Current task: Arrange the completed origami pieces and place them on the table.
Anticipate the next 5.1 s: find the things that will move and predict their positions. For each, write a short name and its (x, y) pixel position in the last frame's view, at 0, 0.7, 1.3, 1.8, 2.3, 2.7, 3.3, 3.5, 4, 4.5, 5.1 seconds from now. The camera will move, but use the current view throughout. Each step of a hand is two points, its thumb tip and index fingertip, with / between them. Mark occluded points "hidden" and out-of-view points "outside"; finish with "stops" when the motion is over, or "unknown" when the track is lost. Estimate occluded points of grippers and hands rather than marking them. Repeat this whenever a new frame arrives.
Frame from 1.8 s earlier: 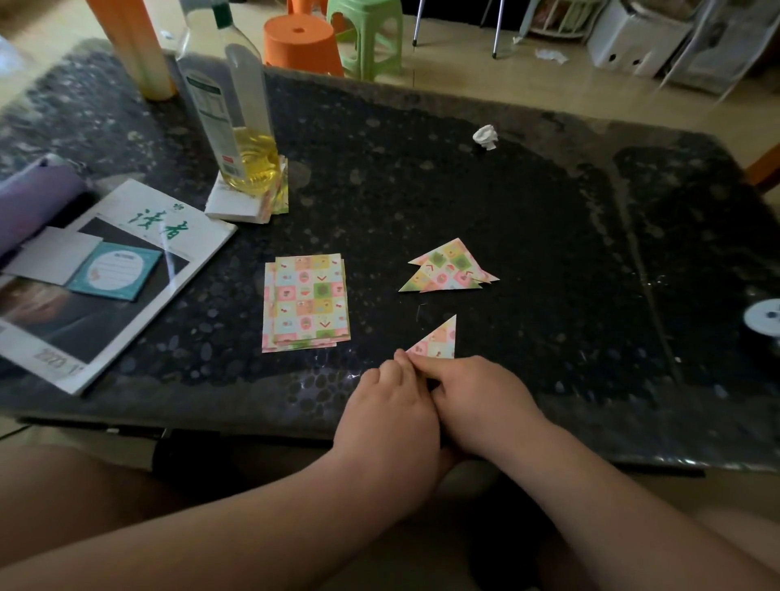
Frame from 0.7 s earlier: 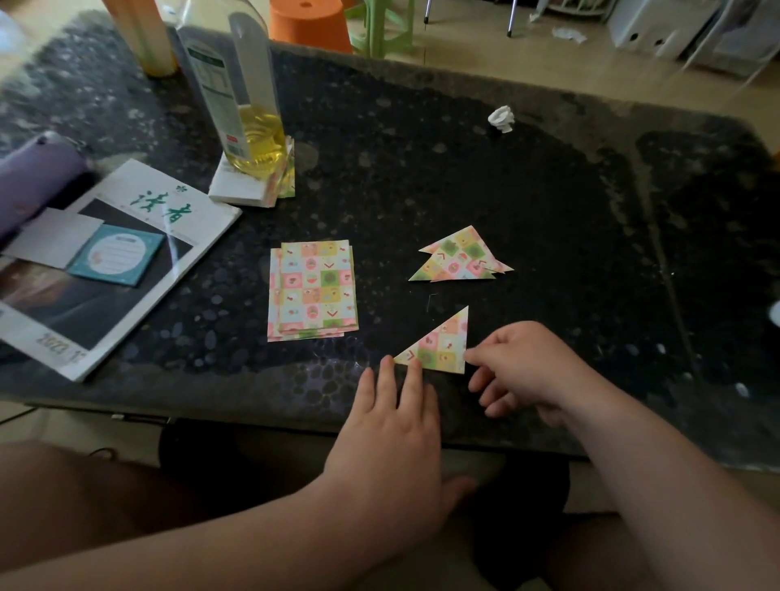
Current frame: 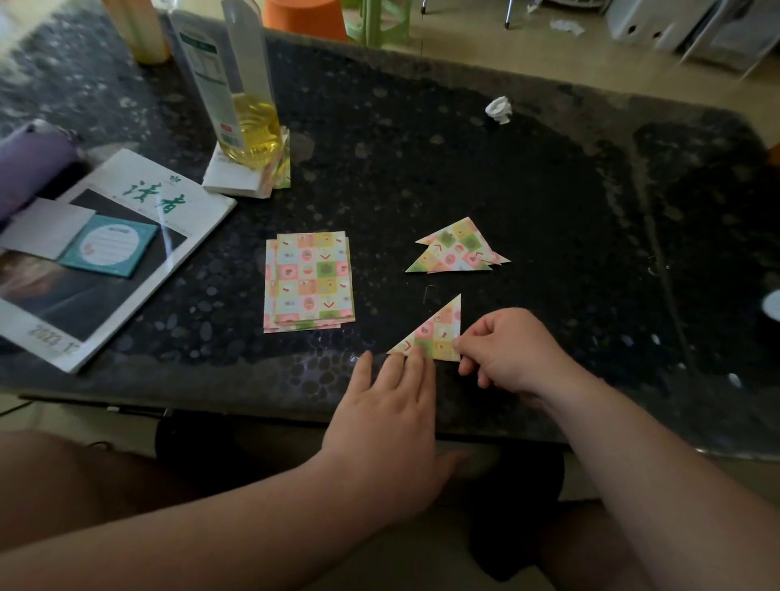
folded patterned paper triangle: (436, 335) (440, 333) (440, 332) (441, 331) (442, 331) (442, 330) (443, 329) (447, 316) (441, 335) (439, 335) (429, 329)
left hand: (468, 441)/(436, 344) (462, 421)/(434, 347) (468, 430)/(441, 340) (469, 425)/(441, 342) (468, 426)/(440, 339) (467, 418)/(439, 348) (473, 424)/(442, 329) (473, 425)/(443, 326) (468, 423)/(440, 332) (470, 435)/(417, 340) (417, 338)/(413, 316)
right hand: (455, 338)/(454, 349) (455, 336)/(455, 342) (450, 329)/(455, 339) (452, 331)/(456, 340) (454, 335)/(458, 343) (454, 334)/(458, 341) (452, 329)/(438, 307) (456, 378)/(408, 307) (474, 360)/(435, 288) (477, 353)/(455, 279) (431, 326)/(454, 288)

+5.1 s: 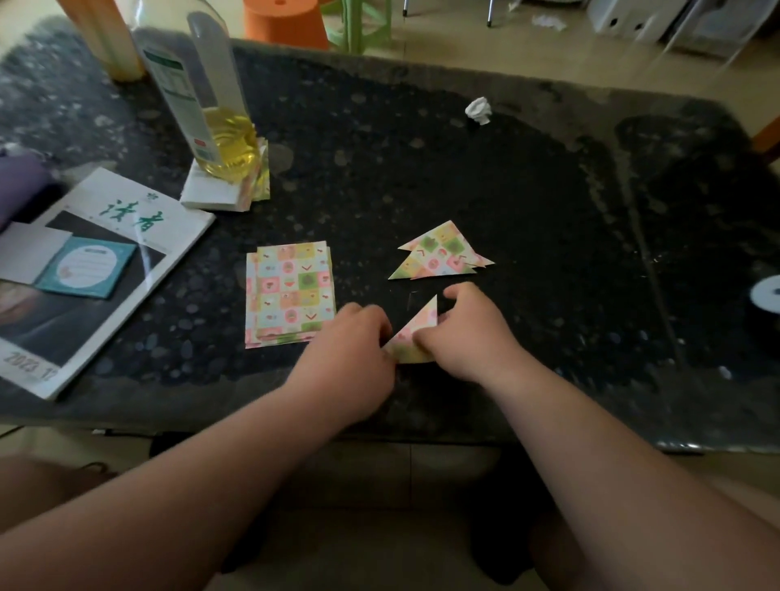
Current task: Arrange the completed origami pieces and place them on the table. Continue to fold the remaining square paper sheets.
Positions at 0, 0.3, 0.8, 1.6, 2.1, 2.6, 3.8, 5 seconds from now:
folded patterned paper triangle: (413, 336) (422, 323) (425, 358) (442, 298) (409, 262) (420, 252) (438, 262) (438, 262)
patterned paper sheet with white back: (295, 288) (295, 288) (295, 288) (295, 288) (295, 288) (295, 288) (286, 284) (284, 273)
left hand: (399, 347)/(395, 324) (402, 325)/(386, 353) (405, 314)/(389, 328) (328, 220)/(327, 242) (378, 267)/(381, 260) (319, 217)/(328, 211) (294, 322)/(275, 298) (311, 307)/(299, 288)
right hand: (415, 334)/(438, 293) (427, 307)/(434, 303) (417, 323)/(413, 325) (435, 267)/(428, 277) (458, 233)/(470, 279) (437, 255)/(442, 262) (331, 283)/(330, 268) (315, 289)/(306, 277)

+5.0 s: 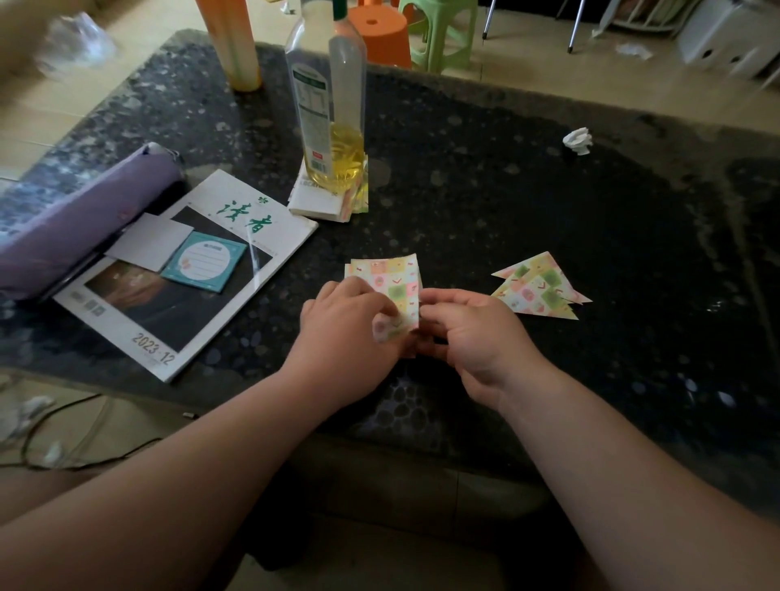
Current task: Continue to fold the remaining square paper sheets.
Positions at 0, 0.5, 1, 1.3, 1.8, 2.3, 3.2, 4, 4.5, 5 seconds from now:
patterned paper sheet with white back: (392, 290) (388, 285) (377, 276) (379, 275) (413, 245) (519, 348) (535, 394) (522, 412) (533, 432) (543, 408)
left hand: (413, 326)/(398, 305) (402, 318)/(397, 331) (409, 299)/(398, 313) (411, 303)/(400, 313) (399, 284)/(397, 285) (477, 349)/(458, 323) (483, 406)/(500, 391) (500, 461)/(513, 392) (510, 472)/(530, 402) (502, 414)/(506, 413)
right hand: (419, 310)/(410, 296) (416, 307)/(409, 313) (404, 322)/(399, 319) (407, 317)/(401, 317) (440, 298)/(461, 249) (559, 354)/(593, 289) (532, 422)/(527, 425) (527, 408)/(528, 402) (546, 388)/(557, 351) (513, 452)/(516, 441)

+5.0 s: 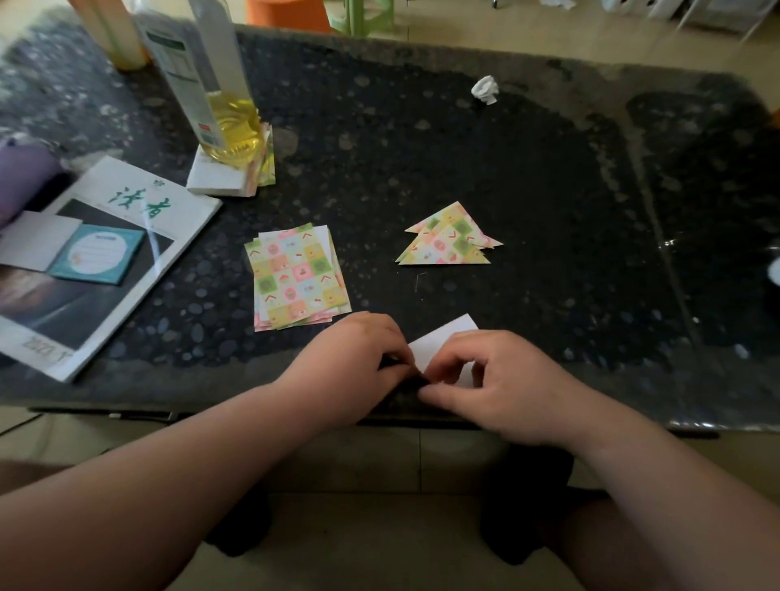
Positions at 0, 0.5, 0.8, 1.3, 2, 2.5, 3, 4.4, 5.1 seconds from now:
patterned paper sheet with white back: (441, 345) (435, 340) (429, 338) (438, 342) (425, 340) stops
left hand: (413, 359)/(420, 358) (402, 356)/(408, 354) (397, 341)/(398, 344) (405, 342)/(408, 340) (460, 449)/(442, 351) (453, 445)/(443, 350) (456, 452)/(448, 360) (459, 449)/(454, 365) (459, 450)/(454, 363)
right hand: (418, 390)/(423, 381) (431, 357)/(438, 365) (445, 332)/(452, 344) (447, 334)/(450, 344) (436, 333)/(440, 347) stops

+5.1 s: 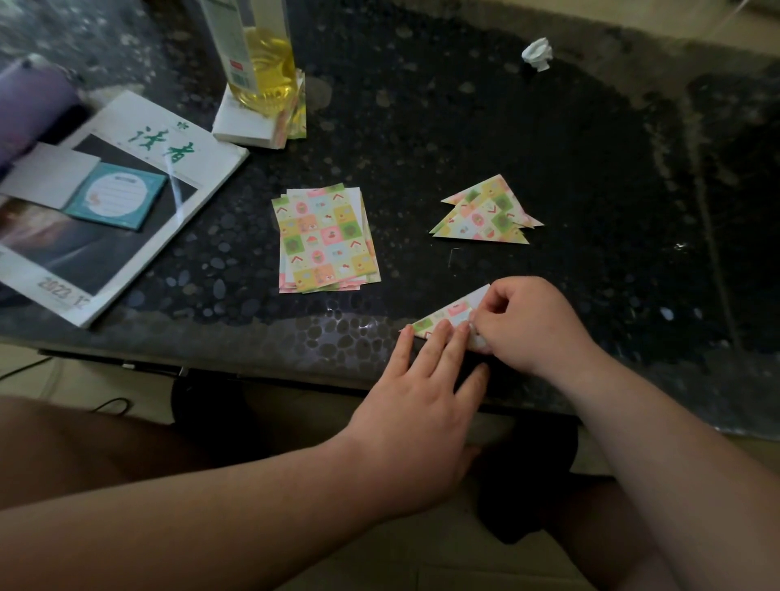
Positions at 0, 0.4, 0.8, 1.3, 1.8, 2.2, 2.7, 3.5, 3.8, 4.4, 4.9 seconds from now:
patterned paper sheet with white back: (456, 313) (456, 313) (457, 313) (456, 313) (458, 314) (459, 314) (469, 325) (472, 325) (474, 328) (467, 329) (466, 329)
left hand: (486, 434)/(487, 345) (487, 433)/(487, 344) (487, 433)/(486, 344) (484, 431)/(490, 343) (480, 428)/(487, 337) (470, 412)/(471, 319) (464, 407)/(467, 321) (466, 409)/(471, 328) (474, 413)/(499, 334) (476, 429)/(481, 348) (454, 444)/(499, 364)
right hand: (474, 311)/(478, 323) (474, 307)/(480, 321) (475, 307)/(482, 322) (474, 306)/(478, 319) (476, 305)/(480, 320) (475, 306)/(480, 321) (451, 295)/(496, 323) (451, 294)/(496, 320) (451, 295)/(491, 318) (451, 293)/(492, 315) (459, 308)/(491, 324)

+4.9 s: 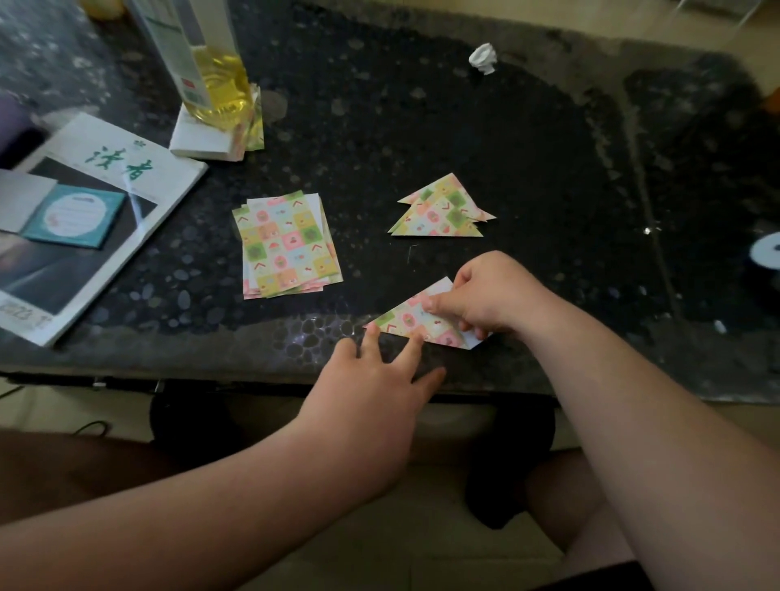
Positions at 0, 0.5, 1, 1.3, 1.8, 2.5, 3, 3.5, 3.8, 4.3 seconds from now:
patterned paper sheet with white back: (425, 319) (421, 314) (429, 316) (434, 319) (438, 310) (425, 315) (426, 318) (436, 313) (431, 279) (431, 271)
left hand: (420, 428)/(457, 350) (432, 445)/(449, 349) (431, 442)/(446, 348) (432, 440)/(447, 346) (423, 331)/(405, 343) (384, 326)/(364, 336) (371, 288)/(353, 306) (423, 317)/(410, 290) (429, 294)/(413, 238) (398, 284)/(398, 286)
right hand: (418, 300)/(449, 313) (423, 336)/(441, 358) (447, 345)/(459, 362) (517, 355)/(535, 368) (435, 338)/(446, 351) (442, 339)/(450, 349) (457, 317)/(462, 324) (451, 326)/(464, 291) (446, 294)/(458, 257) (474, 309)/(450, 292)

